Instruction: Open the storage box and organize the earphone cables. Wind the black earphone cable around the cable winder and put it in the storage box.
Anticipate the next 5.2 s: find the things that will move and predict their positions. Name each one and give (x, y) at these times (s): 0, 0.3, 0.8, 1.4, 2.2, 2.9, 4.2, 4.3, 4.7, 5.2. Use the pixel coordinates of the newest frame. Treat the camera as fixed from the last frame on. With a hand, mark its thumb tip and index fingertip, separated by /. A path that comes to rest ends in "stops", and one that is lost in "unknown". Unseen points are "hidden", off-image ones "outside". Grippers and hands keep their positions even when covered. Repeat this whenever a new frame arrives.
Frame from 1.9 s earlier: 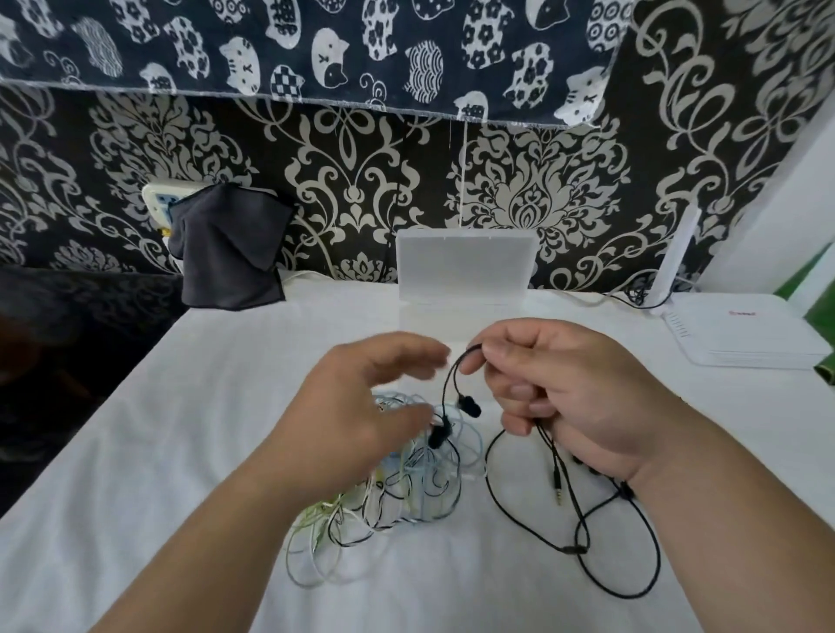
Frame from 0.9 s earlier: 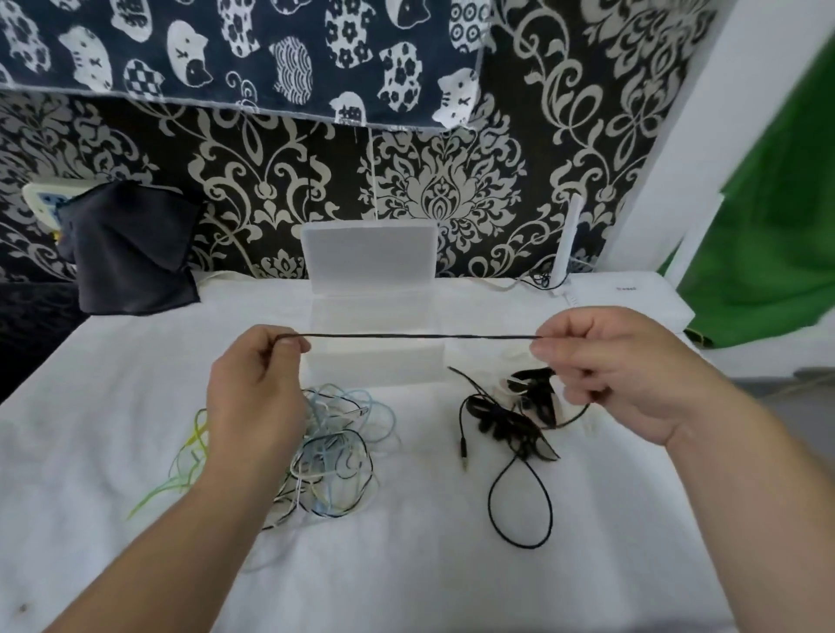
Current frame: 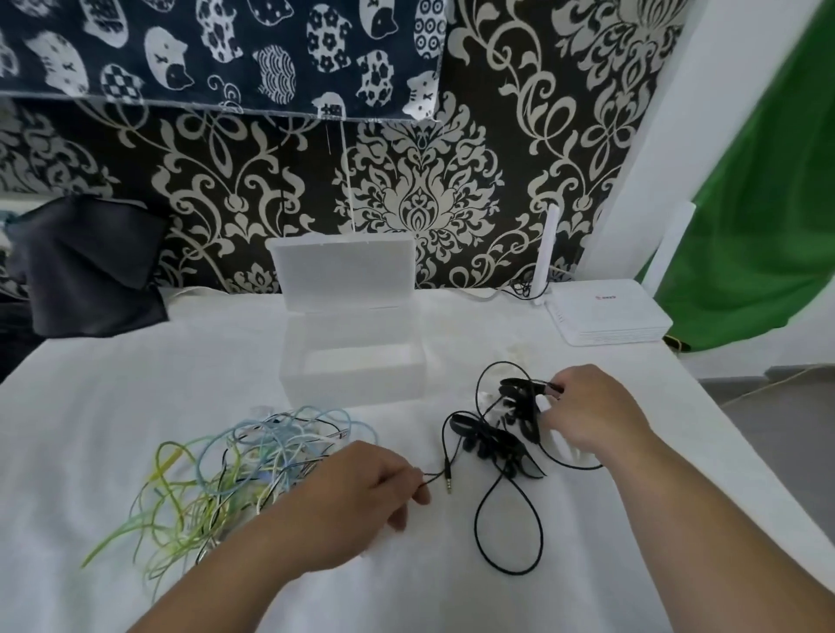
black wired earphones: (502, 424) (495, 408) (483, 391) (401, 420) (380, 447) (461, 392) (432, 404) (431, 404) (430, 409) (435, 423)
white clip-shaped cable winder: (551, 423) (565, 423) (495, 405) (359, 370) (366, 405) (348, 415) (387, 421) (382, 415) (391, 421) (406, 423)
left hand: (417, 461)/(424, 502) (394, 436)/(393, 470) (392, 429)/(386, 472) (348, 367)/(358, 364) (367, 410)/(361, 392) (349, 399)/(359, 370) (380, 427)/(388, 382) (376, 422)/(389, 376) (380, 441)/(401, 388) (398, 444)/(409, 403)
right hand: (555, 420)/(561, 414) (568, 389)/(564, 398) (557, 331)/(567, 349) (378, 386)/(385, 394) (381, 354)/(398, 382) (525, 345)/(510, 354) (451, 282)/(458, 311) (460, 278)/(464, 309) (406, 344)/(438, 331) (416, 371)/(447, 341)

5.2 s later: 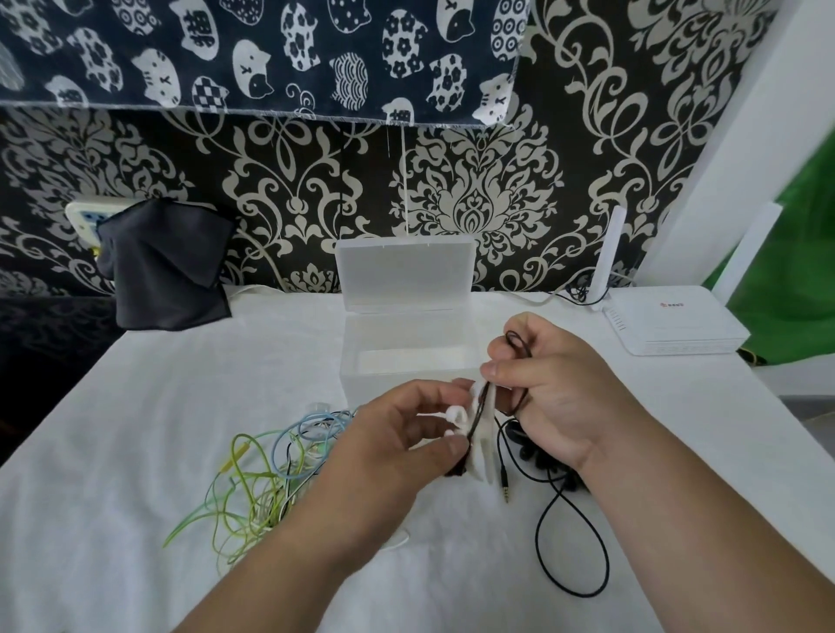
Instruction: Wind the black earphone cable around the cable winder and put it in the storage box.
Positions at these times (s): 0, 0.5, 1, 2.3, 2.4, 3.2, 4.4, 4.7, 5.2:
black wired earphones: (504, 431) (502, 439) (488, 413) (500, 426) (499, 424) (410, 405) (451, 426) (444, 433) (377, 406)
white clip-shaped cable winder: (474, 429) (476, 424) (416, 385) (474, 446) (465, 444) (381, 362) (434, 434) (430, 444) (354, 370)
left hand: (468, 450)/(479, 409) (501, 459)/(483, 414) (410, 388)/(403, 393) (462, 426)/(468, 433) (465, 446)/(465, 436) (389, 379)/(375, 350) (435, 467)/(431, 439) (433, 471)/(431, 444) (367, 391)/(353, 361)
right hand: (480, 376)/(516, 347) (476, 379)/(506, 359) (455, 356)/(490, 357) (489, 345)/(520, 342) (491, 339)/(518, 338) (422, 424)/(437, 441) (470, 324)/(462, 353) (445, 322)/(442, 354) (390, 429)/(395, 467)

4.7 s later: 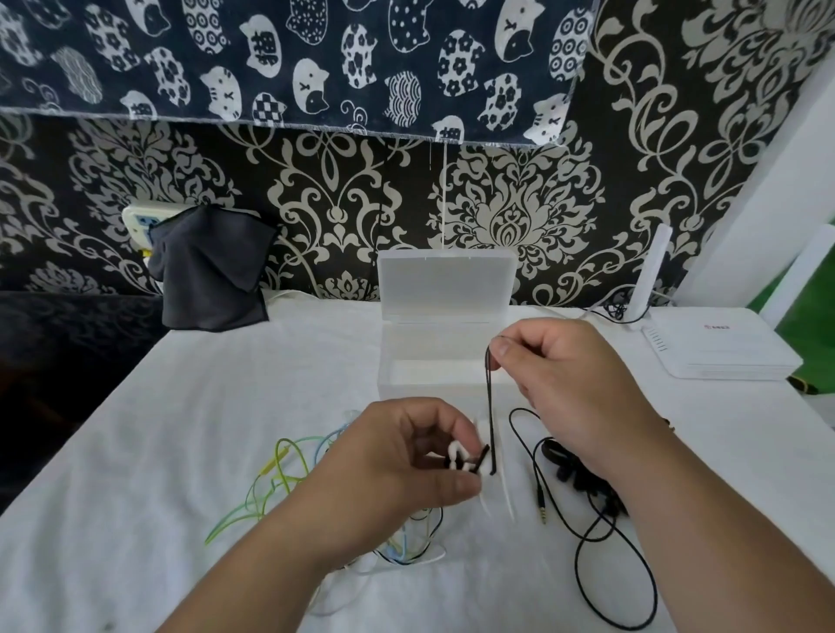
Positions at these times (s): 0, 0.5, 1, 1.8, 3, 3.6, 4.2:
black wired earphones: (492, 450) (424, 419) (454, 422) (479, 450) (475, 452) (440, 403) (472, 446)
white clip-shaped cable winder: (479, 461) (403, 382) (422, 406) (469, 457) (461, 452) (425, 397) (458, 446)
left hand: (481, 489)/(481, 462) (416, 404)/(403, 373) (440, 434)/(431, 409) (463, 483)/(471, 454) (466, 471)/(466, 449) (431, 414)/(427, 389) (464, 470)/(468, 445)
right hand: (493, 338)/(489, 370) (435, 442)/(441, 482) (483, 423)/(498, 456) (481, 367)/(484, 384) (473, 382)/(478, 392) (442, 449)/(449, 471) (469, 385)/(485, 406)

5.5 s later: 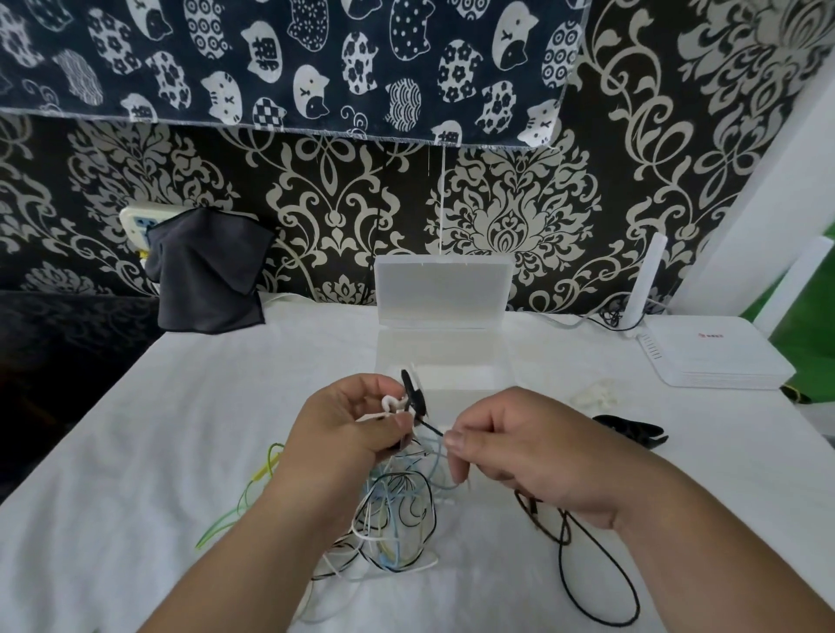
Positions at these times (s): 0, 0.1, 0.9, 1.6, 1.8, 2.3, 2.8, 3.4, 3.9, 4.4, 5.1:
black wired earphones: (417, 402) (430, 417) (424, 393) (431, 418) (461, 440) (419, 393) (450, 434) (430, 391) (447, 423) (467, 450) (421, 397)
white clip-shaped cable winder: (403, 403) (412, 419) (420, 400) (413, 417) (443, 443) (410, 398) (430, 435) (425, 401) (427, 427) (450, 454) (405, 401)
left hand: (411, 422)/(408, 402) (421, 434)/(424, 412) (431, 421)/(423, 392) (413, 425)/(420, 415) (458, 460)/(456, 438) (427, 421)/(414, 389) (434, 446)/(442, 436) (438, 428)/(425, 393) (434, 437)/(437, 425) (458, 478)/(458, 446) (412, 420)/(413, 401)
right hand: (441, 433)/(453, 481) (441, 436)/(448, 471) (434, 438)/(435, 479) (476, 388)/(473, 406) (483, 366)/(475, 388) (435, 446)/(432, 484) (468, 391)/(475, 423) (448, 420)/(458, 468) (452, 412)/(462, 443) (465, 384)/(477, 404) (443, 424)/(453, 457)

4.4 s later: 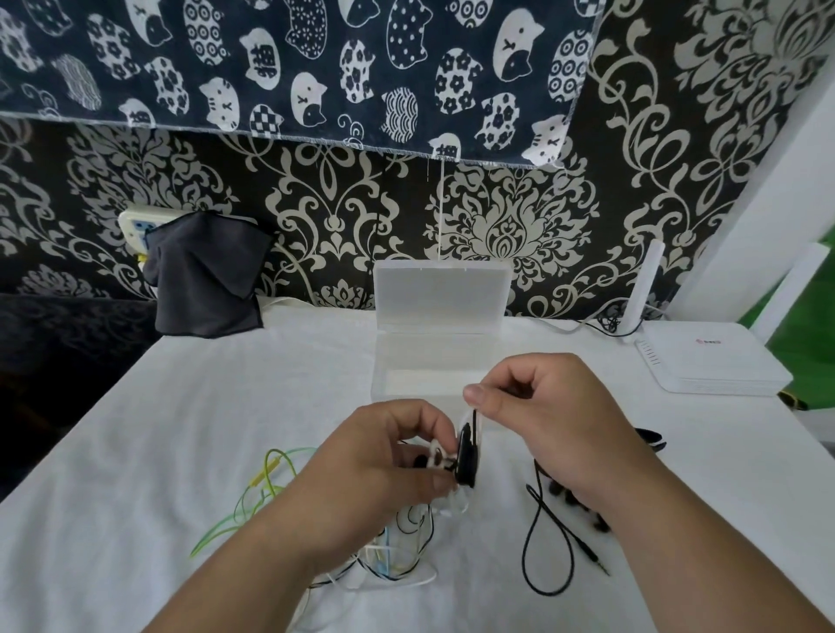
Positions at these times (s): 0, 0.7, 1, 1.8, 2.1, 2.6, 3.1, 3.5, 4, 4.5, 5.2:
black wired earphones: (466, 457) (419, 403) (460, 447) (425, 393) (415, 390) (401, 379) (469, 442) (447, 402) (427, 410) (465, 444) (426, 409)
white clip-shaped cable winder: (449, 461) (403, 407) (440, 448) (422, 406) (403, 399) (390, 389) (450, 443) (436, 410) (409, 415) (447, 448) (408, 413)
left hand: (456, 485)/(457, 453) (410, 426)/(411, 407) (442, 460)/(452, 449) (437, 428)/(425, 396) (425, 414)/(406, 388) (396, 396)/(391, 383) (463, 459)/(460, 436) (452, 437)/(440, 402) (418, 430)/(421, 415) (457, 474)/(459, 444) (415, 429)/(417, 413)
right hand: (464, 390)/(475, 410) (441, 430)/(452, 464) (464, 406)/(487, 437) (446, 435)/(445, 472) (450, 466)/(441, 492) (456, 457)/(466, 486) (488, 368)/(484, 394) (463, 411)/(466, 456) (451, 421)/(469, 463) (473, 382)/(485, 417) (442, 438)/(443, 470)

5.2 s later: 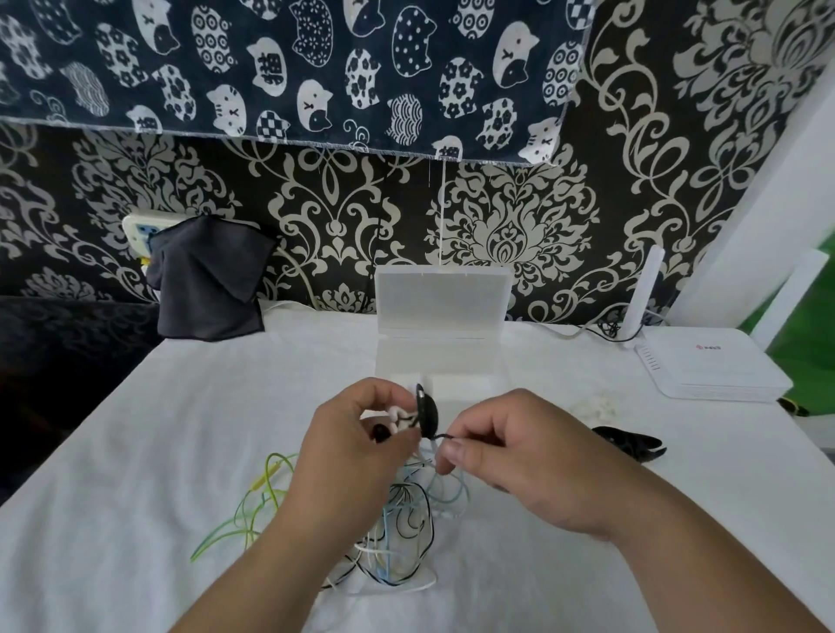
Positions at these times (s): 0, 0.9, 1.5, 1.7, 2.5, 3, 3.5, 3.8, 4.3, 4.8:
black wired earphones: (427, 414) (467, 460) (441, 411) (447, 408) (459, 445) (455, 439) (457, 423) (423, 407) (419, 391) (430, 396)
white clip-shaped cable winder: (408, 418) (457, 443) (430, 405) (429, 406) (443, 437) (442, 437) (444, 453) (419, 432) (407, 405) (427, 398)
left hand: (416, 434)/(417, 418) (455, 474)/(456, 423) (411, 388)/(430, 402) (432, 424)/(429, 410) (453, 448)/(445, 434) (454, 445)/(451, 429) (455, 465)/(475, 455) (440, 429)/(445, 417) (419, 410)/(421, 395) (424, 396)/(419, 402)
right hand: (442, 442)/(443, 475) (460, 407)/(475, 449) (447, 394)/(452, 415) (440, 396)/(448, 421) (469, 410)/(460, 415) (474, 413)/(471, 414) (459, 419)/(456, 417) (436, 403)/(420, 389) (429, 409)/(424, 400) (436, 421)/(438, 410)

